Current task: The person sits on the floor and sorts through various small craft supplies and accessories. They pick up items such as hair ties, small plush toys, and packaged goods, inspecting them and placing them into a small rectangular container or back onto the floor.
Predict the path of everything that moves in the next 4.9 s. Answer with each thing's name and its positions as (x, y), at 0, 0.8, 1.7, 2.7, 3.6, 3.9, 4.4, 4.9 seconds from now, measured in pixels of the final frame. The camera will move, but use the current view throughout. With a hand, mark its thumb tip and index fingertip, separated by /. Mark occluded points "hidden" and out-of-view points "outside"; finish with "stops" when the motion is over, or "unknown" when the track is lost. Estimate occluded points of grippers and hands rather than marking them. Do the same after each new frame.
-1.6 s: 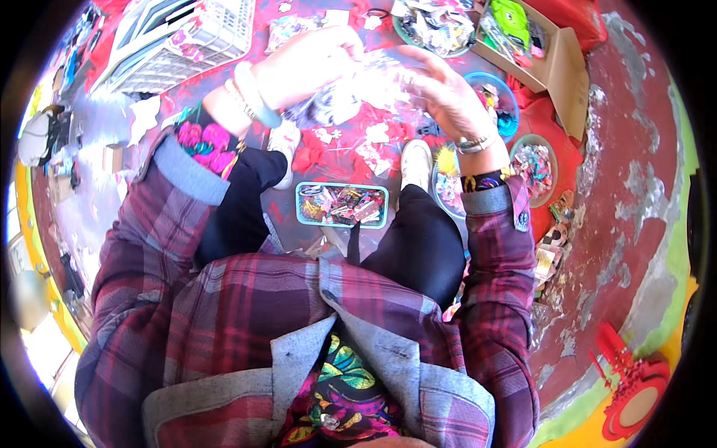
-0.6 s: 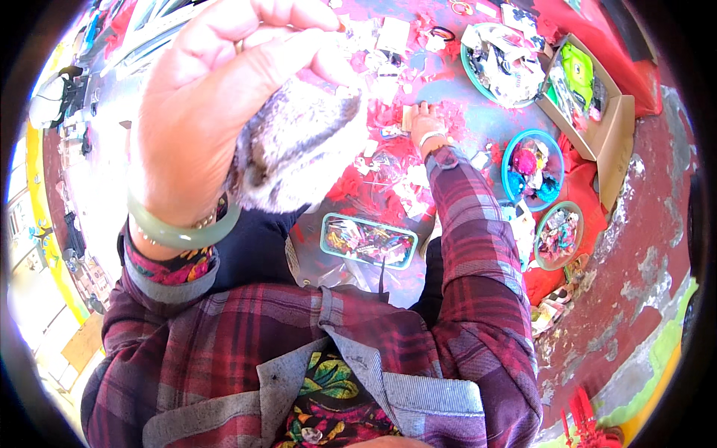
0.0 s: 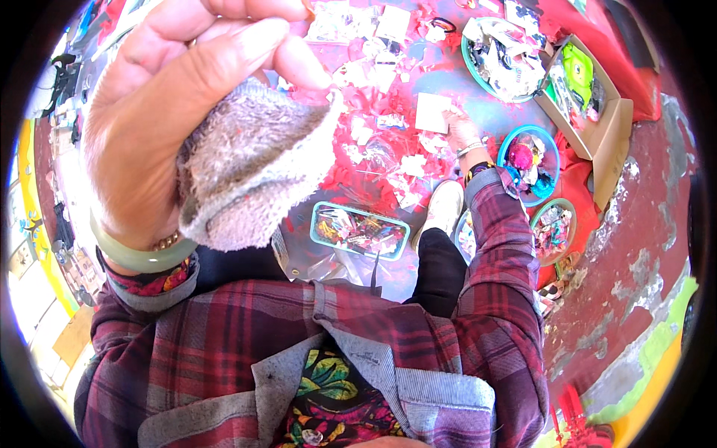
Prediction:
grey-purple cloth: (255, 162) (147, 166) (146, 177) (133, 187) (202, 193) (310, 177) (401, 270) (393, 337)
yellow hair ties with tag: hidden (328, 70) (328, 70) (328, 71) (370, 130) outside outside hidden
small clear packet with white card: (432, 113) (388, 81) (406, 88) (368, 57) (449, 121) (481, 175) (522, 226) (477, 279)
left hand: (239, 26)/(287, 4) (160, 114)/(131, 49) (137, 129)/(129, 57) (92, 114)/(110, 79) (175, 99)/(213, 75) (374, 145)/(379, 109) (457, 257)/(475, 241) (421, 346)/(465, 315)
right hand: (442, 110)/(437, 102) (354, 90)/(351, 82) (411, 94)/(410, 90) (366, 82)/(370, 77) (441, 100)/(443, 96) (483, 139)/(482, 129) (558, 248)/(555, 236) (508, 334)/(522, 322)

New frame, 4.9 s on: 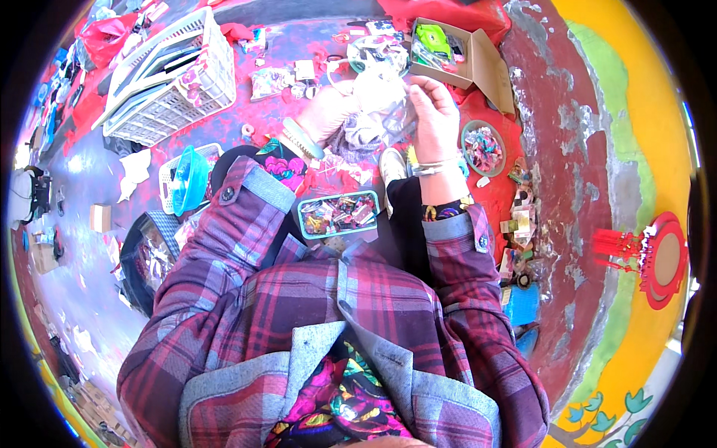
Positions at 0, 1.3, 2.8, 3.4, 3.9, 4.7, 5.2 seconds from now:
grey-purple cloth: (367, 129) (322, 118) (346, 176) (340, 180) (335, 157) (451, 195) (384, 192)
yellow hair ties with tag: (350, 76) hidden (448, 227) (432, 211) (402, 164) (361, 170) (371, 223)
small clear packet with white card: (389, 95) (378, 168) (496, 333) (494, 328) hidden hidden hidden
left hand: (371, 96)/(385, 91) (330, 86)/(342, 74) (366, 152)/(384, 142) (353, 152)/(373, 139) (346, 124)/(353, 109) (339, 143)/(348, 122) (363, 213)/(381, 198)
right hand: (413, 89)/(412, 81) (393, 164)/(392, 164) (498, 340)/(495, 339) (480, 322)/(479, 319) (532, 256)/(531, 245) (468, 199)/(462, 181) (387, 210)/(403, 184)

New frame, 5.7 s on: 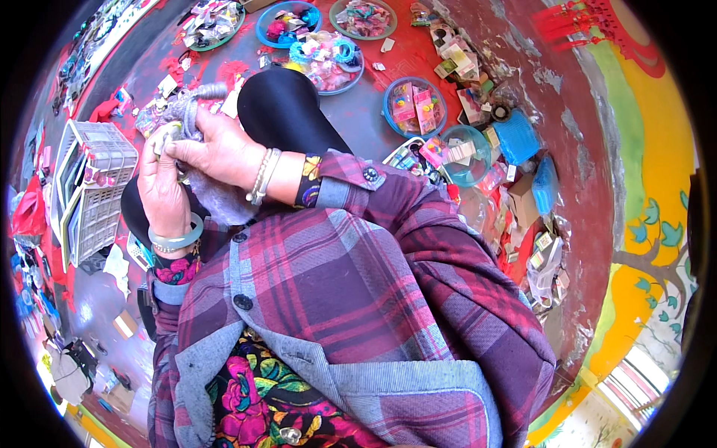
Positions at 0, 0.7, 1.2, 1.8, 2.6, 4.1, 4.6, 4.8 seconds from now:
grey-purple cloth: (207, 162) (162, 148) (196, 86) (218, 94) (211, 118) (322, 155) (322, 160) (316, 158)
yellow hair ties with tag: (170, 137) (181, 121) (157, 146) (155, 156) (137, 149) (473, 158) (442, 190) (432, 191)
left hand: (164, 146)/(169, 124) (154, 147)/(171, 124) (135, 161)/(149, 131) (133, 175)/(150, 138) (115, 174)/(125, 139) (335, 133)/(364, 129) (326, 125)/(344, 134) (316, 123)/(335, 130)
right hand: (172, 148)/(174, 126) (187, 169)/(177, 156) (202, 41)/(185, 36) (224, 42)/(213, 42) (194, 83)/(185, 81) (489, 155)/(482, 151) (453, 188)/(452, 183) (444, 188)/(443, 184)

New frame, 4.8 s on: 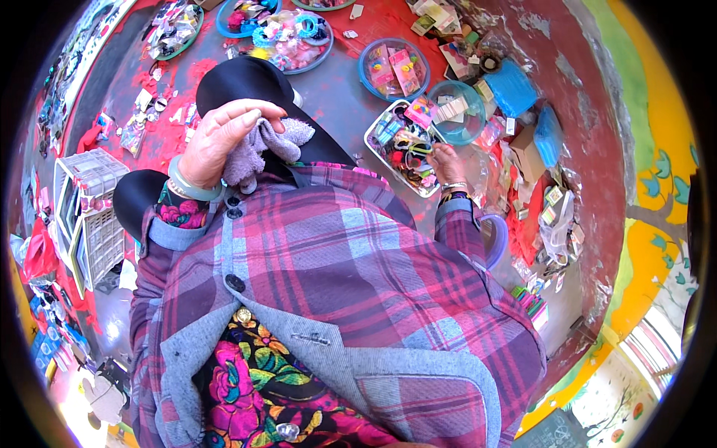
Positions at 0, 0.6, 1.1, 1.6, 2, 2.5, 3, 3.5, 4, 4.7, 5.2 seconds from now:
grey-purple cloth: (263, 148) (259, 136) (255, 131) (251, 126) (247, 129) (112, 167) (97, 191) (89, 188) (92, 185) (95, 184) (103, 161)
yellow hair ties with tag: (421, 155) (407, 150) (407, 150) (407, 150) (407, 150) hidden hidden hidden hidden hidden hidden
pink accessory packet: (420, 112) (419, 114) (437, 92) (404, 70) (396, 69) hidden hidden hidden hidden hidden hidden
small pink hair accessory: hidden hidden hidden hidden hidden hidden (148, 101) (166, 108) (175, 107) (192, 49) outside
left hand: (253, 113)/(281, 113) (240, 100)/(265, 103) (242, 91)/(265, 93) (235, 91)/(259, 95) (240, 94)/(264, 94) (84, 157)/(94, 142) (92, 190)/(99, 199) (81, 202)/(81, 205) (83, 198)/(83, 201) (76, 202)/(86, 209) (87, 175)/(95, 183)
right hand: (438, 149)/(436, 146) (424, 118)/(434, 124) (440, 99)/(445, 104) (417, 70)/(418, 64) (417, 59)/(421, 57) (229, 21)/(223, 19) (171, 100)/(166, 96) (172, 102)/(170, 101) (181, 99)/(182, 95) (199, 43)/(203, 44) outside

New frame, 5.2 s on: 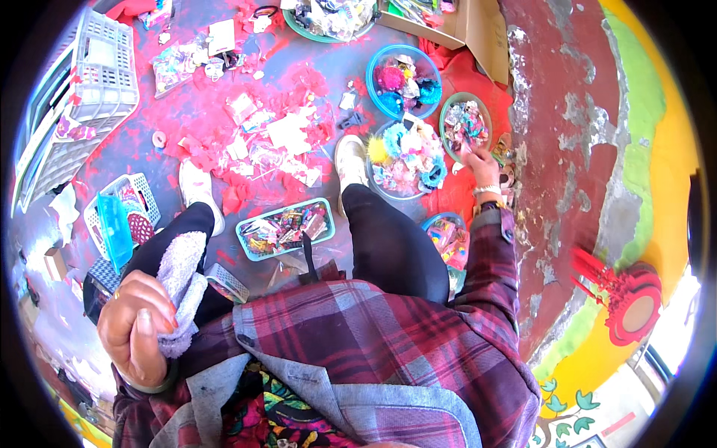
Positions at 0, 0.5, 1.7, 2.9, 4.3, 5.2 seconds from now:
grey-purple cloth: (181, 286) (172, 263) (108, 264) (111, 245) (124, 271) (123, 268)
dark hair ties with white tag: (263, 17) (263, 17) (263, 17) (260, 28) (286, 51) (308, 58)
white card with black hair ties: (222, 38) (222, 38) (242, 96) (251, 104) stops
left hand: (145, 312)/(163, 327) (151, 294)/(159, 308) (112, 319)/(110, 316) (106, 289)/(105, 289) (125, 328)/(120, 322) (115, 322)/(122, 324)
right hand: (468, 150)/(469, 150) (423, 76)/(425, 75) (249, 112)/(241, 94) (267, 48)/(270, 34) (290, 46)/(283, 36) (313, 53)/(322, 49)

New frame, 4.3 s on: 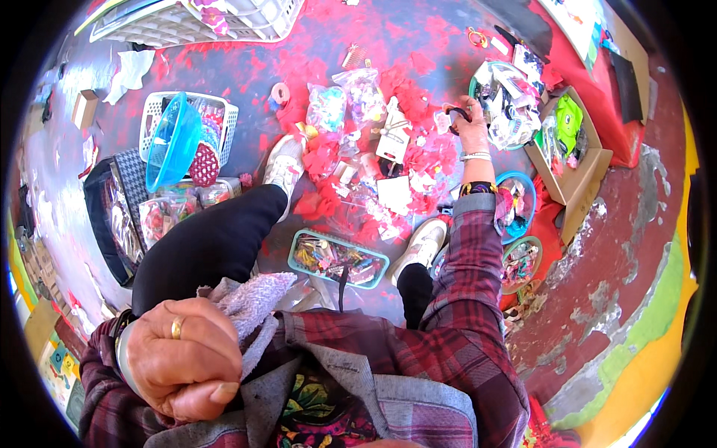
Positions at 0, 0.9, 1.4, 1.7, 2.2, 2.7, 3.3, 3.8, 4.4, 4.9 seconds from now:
grey-purple cloth: (253, 308) (259, 308) (273, 310) (269, 333) (300, 367) (322, 370) (498, 384) (395, 320) (540, 333) (501, 318)
dark hair ties with white tag: (453, 118) (460, 135) (426, 121) (432, 132) (377, 350) (367, 406) (385, 412) (379, 375) (335, 370) (351, 432)
left hand: (240, 385)/(232, 375) (243, 389)/(237, 381) (254, 391)/(248, 384) (256, 361)/(243, 369) (335, 352)/(375, 324) (318, 375)/(384, 335) (389, 396)/(412, 371) (339, 342)/(406, 318) (290, 330)/(365, 306) (313, 391)/(370, 377)
right hand: (457, 114)/(458, 101) (468, 134)/(474, 135) (447, 130)/(444, 125) (429, 123)/(424, 119) (409, 304)/(407, 288) (352, 375)/(374, 360) (453, 367)/(456, 351) (434, 337)/(453, 317) (573, 325)/(591, 321) (558, 301)/(567, 286)

